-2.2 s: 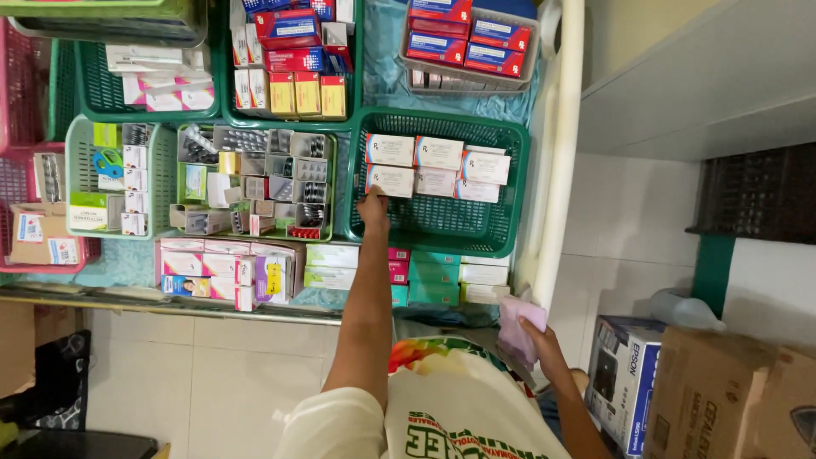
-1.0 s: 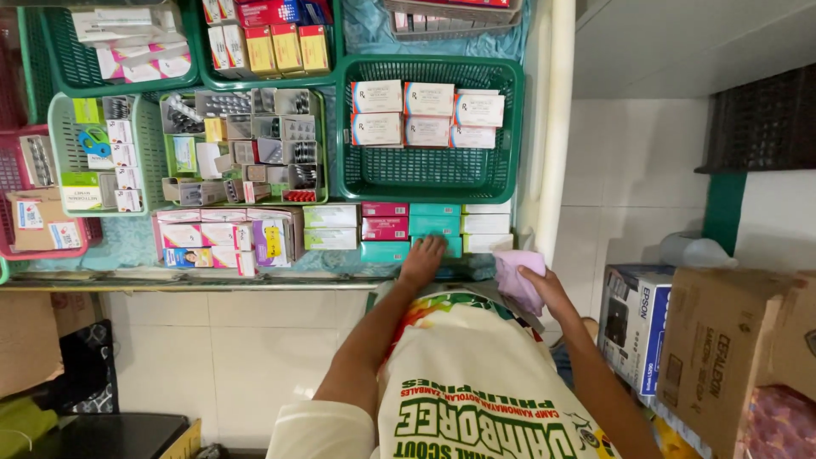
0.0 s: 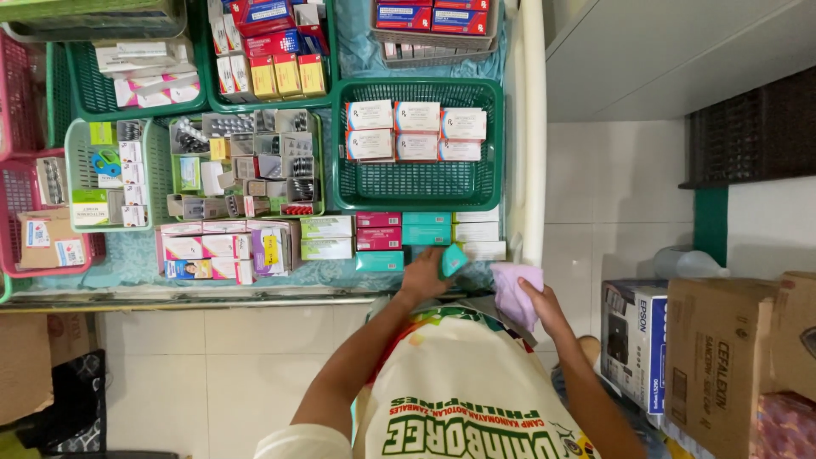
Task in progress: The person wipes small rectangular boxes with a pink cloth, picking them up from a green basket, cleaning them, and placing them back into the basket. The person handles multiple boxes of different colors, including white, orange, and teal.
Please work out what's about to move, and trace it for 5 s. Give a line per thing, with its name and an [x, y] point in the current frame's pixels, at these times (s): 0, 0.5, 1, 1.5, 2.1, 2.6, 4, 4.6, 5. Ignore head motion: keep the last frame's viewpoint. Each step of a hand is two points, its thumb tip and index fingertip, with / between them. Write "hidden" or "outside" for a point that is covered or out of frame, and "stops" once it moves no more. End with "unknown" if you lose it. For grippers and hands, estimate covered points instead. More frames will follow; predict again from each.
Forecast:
pink cloth: [515, 291] [480, 234] [504, 197] [526, 198] [532, 215] [506, 201] [500, 208] [462, 219] [496, 188]
teal and white box: [451, 260] [472, 195] [484, 244] [475, 214] [488, 212] [476, 234] [460, 215] [455, 186] [462, 214]
left hand: [449, 281]/[441, 253] [450, 208]/[450, 196] [463, 222]/[469, 204] [403, 197]/[447, 192] [456, 200]/[457, 186] [461, 212]/[476, 216] [440, 209]/[452, 202] [452, 200]/[469, 201] [438, 195]/[456, 195]
right hand: [516, 279]/[520, 288] [472, 270]/[482, 229] [486, 215]/[501, 193] [510, 209]/[519, 194] [529, 217]/[517, 206] [491, 224]/[511, 192] [493, 220]/[494, 215] [460, 251]/[466, 215] [492, 206]/[512, 174]

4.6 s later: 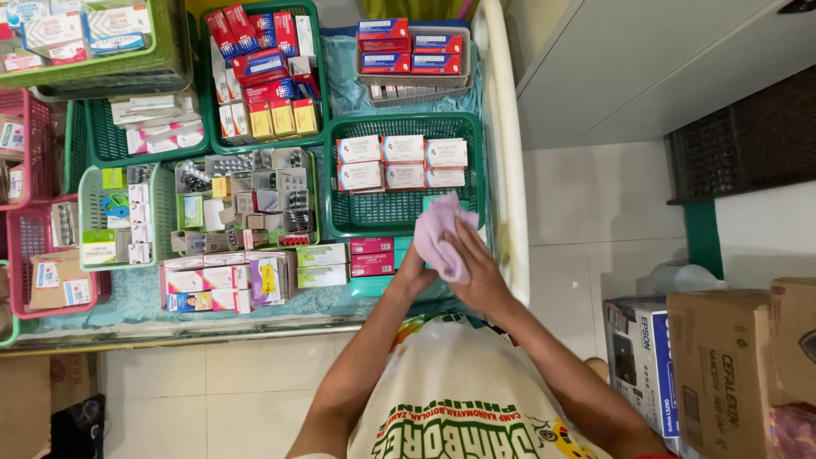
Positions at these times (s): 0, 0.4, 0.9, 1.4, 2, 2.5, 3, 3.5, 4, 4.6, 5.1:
pink cloth: [442, 237] [473, 207] [481, 260] [490, 234] [462, 224] [513, 217] [495, 222] [485, 232] [508, 236] [498, 244] [491, 256]
teal and white box: [436, 208] [444, 234] [447, 231] [448, 220] [437, 230] [467, 233] [474, 265] [448, 213] [471, 248] [459, 244] [457, 257]
left hand: [434, 222]/[451, 222] [421, 217]/[439, 218] [428, 223]/[425, 195] [460, 255]/[417, 191] [427, 227]/[460, 228] [427, 232]/[468, 238] [468, 266]/[469, 240] [442, 218]/[428, 212] [455, 245]/[431, 228] [446, 248]/[430, 230] [454, 286]/[441, 240]
right hand: [442, 268]/[445, 233] [471, 224]/[486, 193] [468, 240]/[475, 242] [479, 239]/[481, 237] [452, 250]/[462, 209] [495, 222]/[503, 212] [488, 235]/[494, 226] [474, 240]/[485, 232] [492, 242]/[497, 231] [499, 229]/[485, 230] [496, 239]/[482, 242]

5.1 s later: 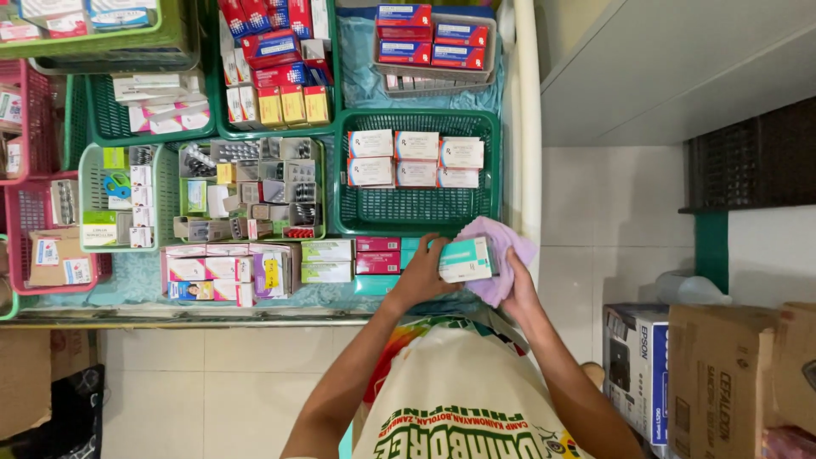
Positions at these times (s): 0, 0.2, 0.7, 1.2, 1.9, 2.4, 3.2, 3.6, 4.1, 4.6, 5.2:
pink cloth: [501, 259] [474, 236] [447, 240] [475, 308] [767, 83] [550, 193] [553, 211] [556, 216] stops
teal and white box: [467, 259] [471, 264] [480, 273] [463, 280] [432, 250] [388, 230] [373, 196] [379, 203] stops
left hand: [462, 289]/[451, 240] [467, 292]/[458, 245] [479, 299]/[471, 250] [455, 309]/[455, 258] [430, 279]/[409, 243] [392, 263]/[370, 226] [414, 222]/[394, 204] [408, 218]/[386, 217] [393, 206]/[379, 233] [394, 218]/[382, 235] [393, 215]/[376, 229]
right hand: [509, 243]/[493, 244] [503, 243]/[482, 246] [508, 239]/[479, 244] [501, 242]/[469, 252] [717, 143]/[778, 117] [539, 207]/[544, 206] [544, 221]/[543, 229] [546, 224]/[546, 233] stops

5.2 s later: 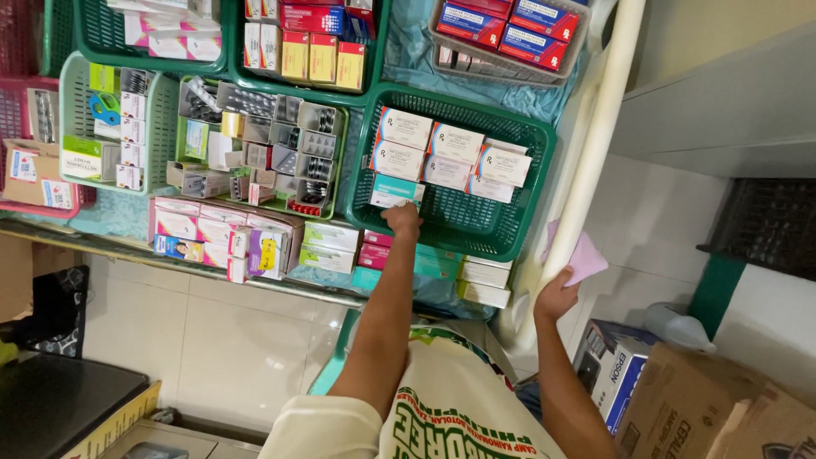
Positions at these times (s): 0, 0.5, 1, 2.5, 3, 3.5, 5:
pink cloth: [584, 259] [585, 253] [582, 248] [530, 306] [521, 273] [534, 271] [531, 266]
teal and white box: [366, 278] [366, 278] [374, 271] [493, 280] [464, 263] [474, 279] [478, 268]
left hand: [412, 202]/[390, 210] [439, 220]/[431, 202] [402, 267]/[397, 251] [500, 346]/[481, 253] [423, 234]/[470, 221] [425, 236]/[479, 230] [433, 259]/[468, 236]
right hand: [570, 266]/[564, 272] [570, 259]/[564, 266] [569, 258]/[572, 255] [506, 309]/[520, 286] [500, 298]/[531, 267] [499, 290]/[543, 262] [526, 266]/[523, 256]

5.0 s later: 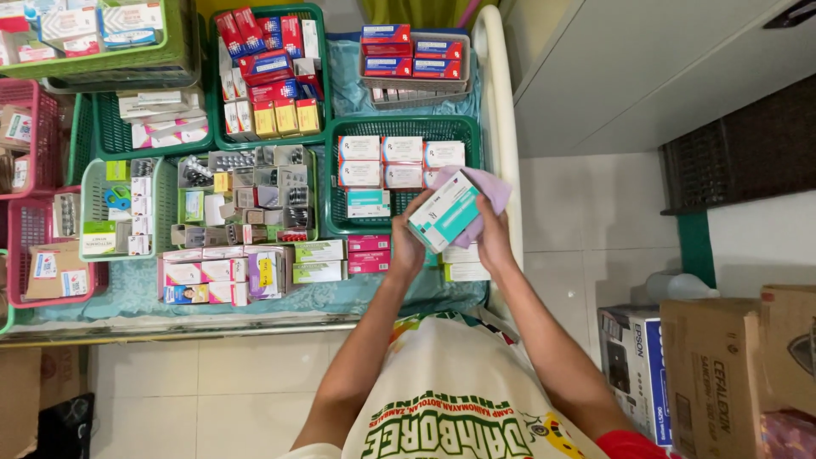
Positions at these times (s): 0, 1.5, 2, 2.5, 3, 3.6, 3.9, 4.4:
pink cloth: [486, 196] [438, 229] [459, 208] [467, 208] [481, 228] [494, 255] [492, 264] [495, 270]
teal and white box: [445, 212] [428, 200] [424, 211] [428, 213] [452, 219] [427, 207] [417, 203] [417, 203]
left hand: [406, 211]/[430, 192] [420, 207]/[428, 196] [399, 190]/[417, 191] [399, 204]/[411, 209] [447, 245]/[425, 200] [411, 221]/[420, 190] [405, 208]/[412, 187] [405, 205]/[410, 188]
right hand: [480, 195]/[478, 193] [425, 270]/[428, 234] [443, 219]/[449, 211] [439, 243]/[468, 201] [463, 215]/[474, 226] [488, 249]/[497, 258] [490, 257]/[501, 262] [495, 257]/[504, 266]

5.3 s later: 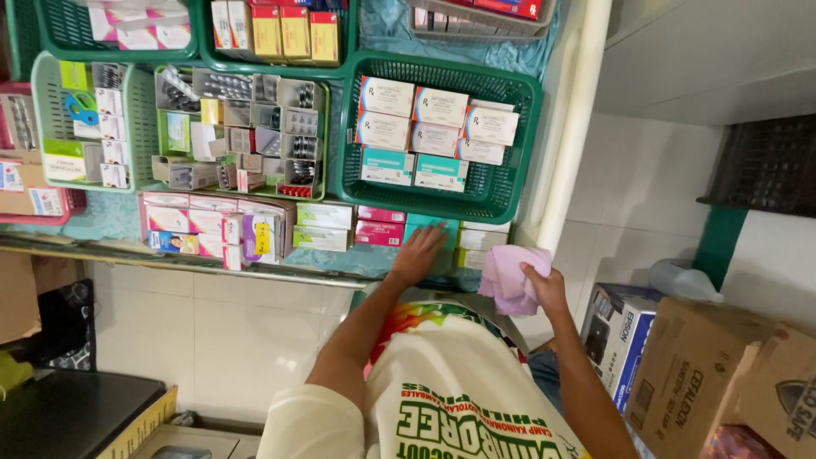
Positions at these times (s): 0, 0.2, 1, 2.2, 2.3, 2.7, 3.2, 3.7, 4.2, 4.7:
pink cloth: [514, 277] [512, 277] [528, 268] [526, 229] [541, 224] [480, 292] [510, 222] [529, 206] [487, 232] [509, 232]
teal and white box: [431, 238] [434, 241] [454, 248] [481, 245] [488, 255] [466, 222] [472, 192] [491, 242] [448, 192] [465, 194]
left hand: [436, 246]/[446, 235] [423, 249]/[434, 234] [449, 267]/[444, 244] [478, 274]/[476, 220] [488, 280]/[481, 229] [464, 242]/[452, 204] [459, 196]/[457, 182] [492, 236]/[487, 194] [455, 196]/[435, 166] [450, 200]/[450, 170]
right hand: [520, 262]/[526, 274] [519, 262]/[524, 274] [530, 270]/[531, 270] [496, 255]/[527, 224] [524, 237]/[550, 215] [485, 282]/[488, 270] [492, 235]/[508, 209] [504, 222]/[530, 192] [471, 259]/[483, 221] [504, 227]/[494, 223]

